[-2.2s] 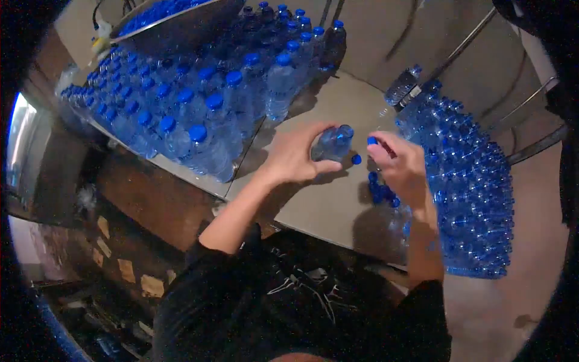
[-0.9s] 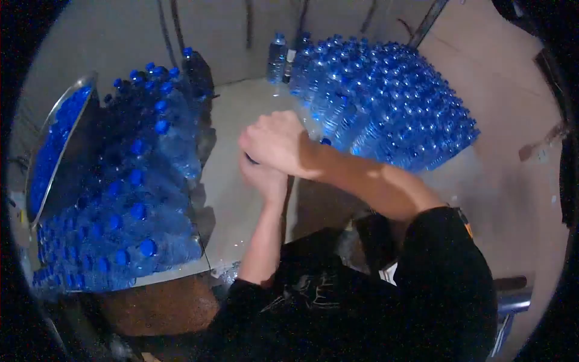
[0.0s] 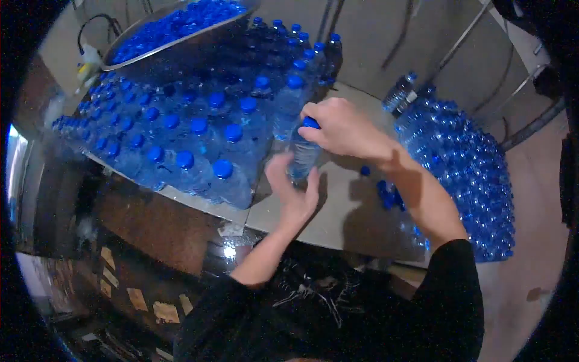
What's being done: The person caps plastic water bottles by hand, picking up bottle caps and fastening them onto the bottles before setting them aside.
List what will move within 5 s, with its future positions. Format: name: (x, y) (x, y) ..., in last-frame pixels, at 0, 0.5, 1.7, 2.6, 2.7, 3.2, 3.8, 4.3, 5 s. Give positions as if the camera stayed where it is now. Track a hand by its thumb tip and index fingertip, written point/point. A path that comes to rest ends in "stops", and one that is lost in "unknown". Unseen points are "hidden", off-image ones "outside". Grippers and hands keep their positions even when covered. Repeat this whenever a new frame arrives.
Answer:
clear plastic water bottle: (305, 149) (283, 121) stops
blue bottle cap: (310, 123) (288, 94) stops
clear plastic water bottle: (398, 93) (398, 93) (340, 159) (336, 151) (336, 151) (337, 159) (346, 173) (351, 183) (336, 157)
blue bottle cap: hidden (393, 193) hidden (352, 131) (347, 132) (355, 133) (359, 147) (363, 160) (346, 144)
left hand: (313, 170)/(297, 155) (356, 158)/(350, 138) (355, 175)/(340, 136) (358, 157)/(361, 132) (358, 155)/(360, 133) (364, 153)/(355, 134) (368, 176)/(372, 149) (367, 190)/(378, 167) (354, 157)/(336, 140)
right hand: (303, 134)/(311, 121) (389, 198)/(397, 189) (356, 159)/(354, 150) (363, 139)/(350, 123) (357, 136)/(344, 122) (347, 135)/(366, 136) (359, 149)/(369, 150) (361, 163)/(376, 154) (337, 151)/(346, 135)

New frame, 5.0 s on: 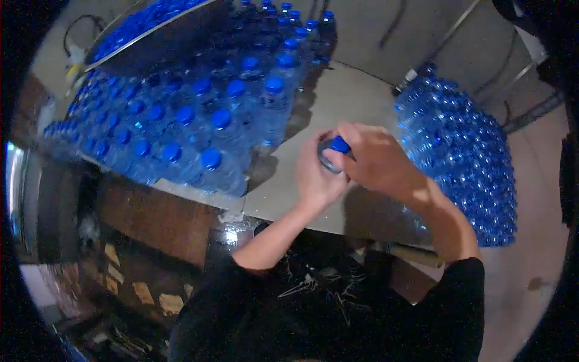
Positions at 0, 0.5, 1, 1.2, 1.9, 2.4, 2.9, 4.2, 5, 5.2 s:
clear plastic water bottle: (330, 156) (268, 144) stops
blue bottle cap: (340, 145) (267, 125) stops
clear plastic water bottle: hidden hidden (449, 168) (451, 160) (367, 164) (358, 169) (370, 158) (387, 160) (262, 182) (262, 182)
blue bottle cap: hidden hidden hidden hidden (408, 168) (387, 158) (383, 144) hidden (260, 167) (260, 167)
left hand: (350, 158)/(329, 140) (314, 186)/(305, 168) (451, 181)/(455, 154) (455, 173)/(454, 145) (375, 181)/(374, 146) (385, 176)/(385, 157) (386, 167)/(379, 148) (402, 178)/(399, 150) (278, 199)/(271, 205) (296, 208)/(288, 211)
right hand: (330, 156)/(341, 136) (352, 166)/(359, 158) (393, 220)/(401, 212) (393, 201)/(399, 192) (404, 170)/(407, 160) (397, 167)/(389, 151) (372, 155)/(389, 149) (393, 154)/(403, 153) (329, 169)/(335, 154) (395, 184)/(403, 175)

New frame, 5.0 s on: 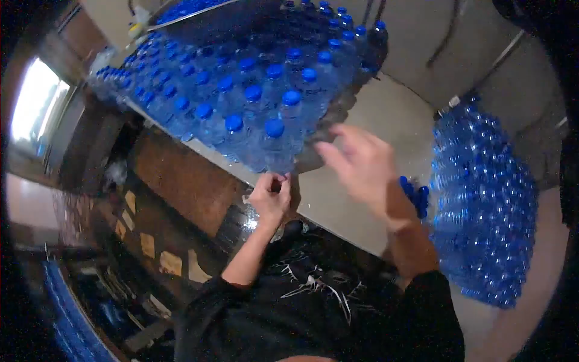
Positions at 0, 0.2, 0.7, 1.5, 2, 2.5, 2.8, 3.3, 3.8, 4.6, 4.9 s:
clear plastic water bottle: hidden hidden (462, 177) (386, 169) (388, 167) (389, 171) (388, 173) (398, 175) (408, 177) (387, 58) (388, 58)
blue bottle cap: hidden hidden hidden (417, 210) (410, 149) (412, 149) (414, 150) hidden hidden (398, 35) (396, 35)
left hand: (287, 177)/(279, 180) (301, 190)/(292, 190) (465, 193)/(469, 153) (398, 185)/(400, 147) (409, 178)/(419, 153) (413, 178)/(413, 157) (405, 183)/(412, 158) (424, 177)/(420, 151) (422, 181)/(417, 162) (368, 165)/(362, 146) (370, 161)/(366, 143)
right hand: (331, 147)/(343, 138) (407, 199)/(418, 193) (417, 210)/(431, 200) (410, 217)/(416, 207) (419, 161)/(412, 142) (403, 152)/(418, 152) (409, 150)/(419, 155) (415, 158)/(422, 170) (411, 167)/(425, 163) (388, 38)/(402, 35) (414, 129)/(416, 127)

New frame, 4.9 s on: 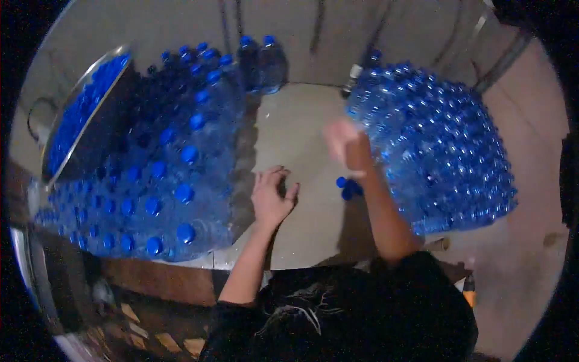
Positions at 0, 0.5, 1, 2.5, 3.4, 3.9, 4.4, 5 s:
clear plastic water bottle: hidden (378, 115) (297, 170) (322, 170) (338, 185) (312, 143) (255, 92) (255, 86)
blue bottle cap: hidden hidden (369, 179) hidden (350, 174) (317, 124) (252, 57) (250, 58)
left hand: (297, 185)/(285, 169) (403, 127)/(388, 103) (322, 190)/(303, 156) (344, 180)/(330, 145) (357, 197)/(357, 179) (326, 145)/(298, 130) (277, 134)/(257, 116) (387, 113)/(367, 86)
right hand: (323, 131)/(326, 127) (355, 211)/(360, 195) (367, 189)/(367, 182) (314, 154)/(335, 148) (343, 187)/(358, 171) (306, 135)/(318, 123) (248, 64)/(257, 52) (372, 204)/(373, 188)

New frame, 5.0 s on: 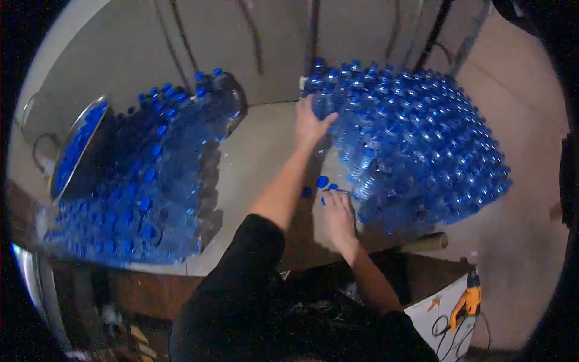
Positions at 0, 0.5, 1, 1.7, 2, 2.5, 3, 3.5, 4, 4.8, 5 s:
clear plastic water bottle: (321, 107) (259, 166) (243, 196) (245, 197) (245, 197) (245, 197) (253, 193) (255, 194) (260, 186) (280, 188) (283, 186)
blue bottle cap: (325, 200) (312, 216) (281, 217) (306, 215) (289, 238) (278, 226) (224, 182) (237, 175) (248, 175) (264, 175) (268, 175)
left hand: (332, 116)/(307, 94) (270, 174)/(245, 152) (246, 217)/(223, 189) (234, 236)/(220, 222) (276, 248)/(273, 238) (267, 234)/(270, 226) (256, 195)/(251, 167) (262, 189)/(253, 170) (281, 188)/(251, 159) (282, 194)/(267, 186) (279, 187)/(263, 181)
right hand: (329, 208)/(327, 192) (312, 213)/(307, 210) (283, 211)/(279, 208) (305, 228)/(307, 213) (295, 242)/(289, 229) (278, 234)/(275, 216) (230, 189)/(212, 181) (226, 187)/(245, 170) (242, 174)/(264, 168) (259, 186)/(269, 178) (257, 183)/(269, 178)

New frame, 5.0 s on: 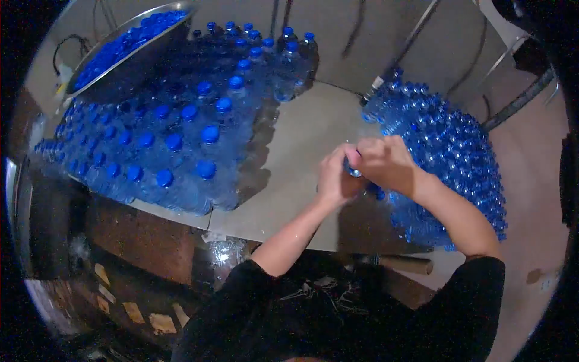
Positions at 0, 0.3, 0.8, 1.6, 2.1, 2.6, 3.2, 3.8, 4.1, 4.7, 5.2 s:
clear plastic water bottle: (349, 168) (338, 175) (300, 112) (272, 83) stops
blue bottle cap: (357, 153) (338, 125) (305, 85) (274, 54) stops
clear plastic water bottle: hidden hidden hidden (388, 98) (371, 109) (319, 165) (312, 169) (313, 167) (318, 159) (339, 172) (352, 190)
blue bottle cap: hidden hidden hidden hidden (374, 189) (350, 185) (312, 154) (328, 139) (324, 139) (345, 160) hidden
left hand: (366, 168)/(355, 157) (359, 158)/(352, 146) (308, 124)/(285, 107) (394, 112)/(382, 81) (384, 120)/(368, 93) (335, 189)/(319, 138) (332, 176)/(332, 150) (340, 167)/(321, 133) (347, 166)/(327, 135) (362, 183)/(354, 159) (369, 192)/(361, 166)
right hand: (353, 156)/(363, 156) (348, 144)/(361, 157) (292, 89)/(314, 86) (375, 201)/(386, 184) (374, 195)/(377, 183) (352, 191)/(353, 183) (323, 160)/(309, 143) (312, 143)/(339, 142) (316, 140)/(334, 141) (340, 164)/(352, 159) (354, 167)/(368, 175)

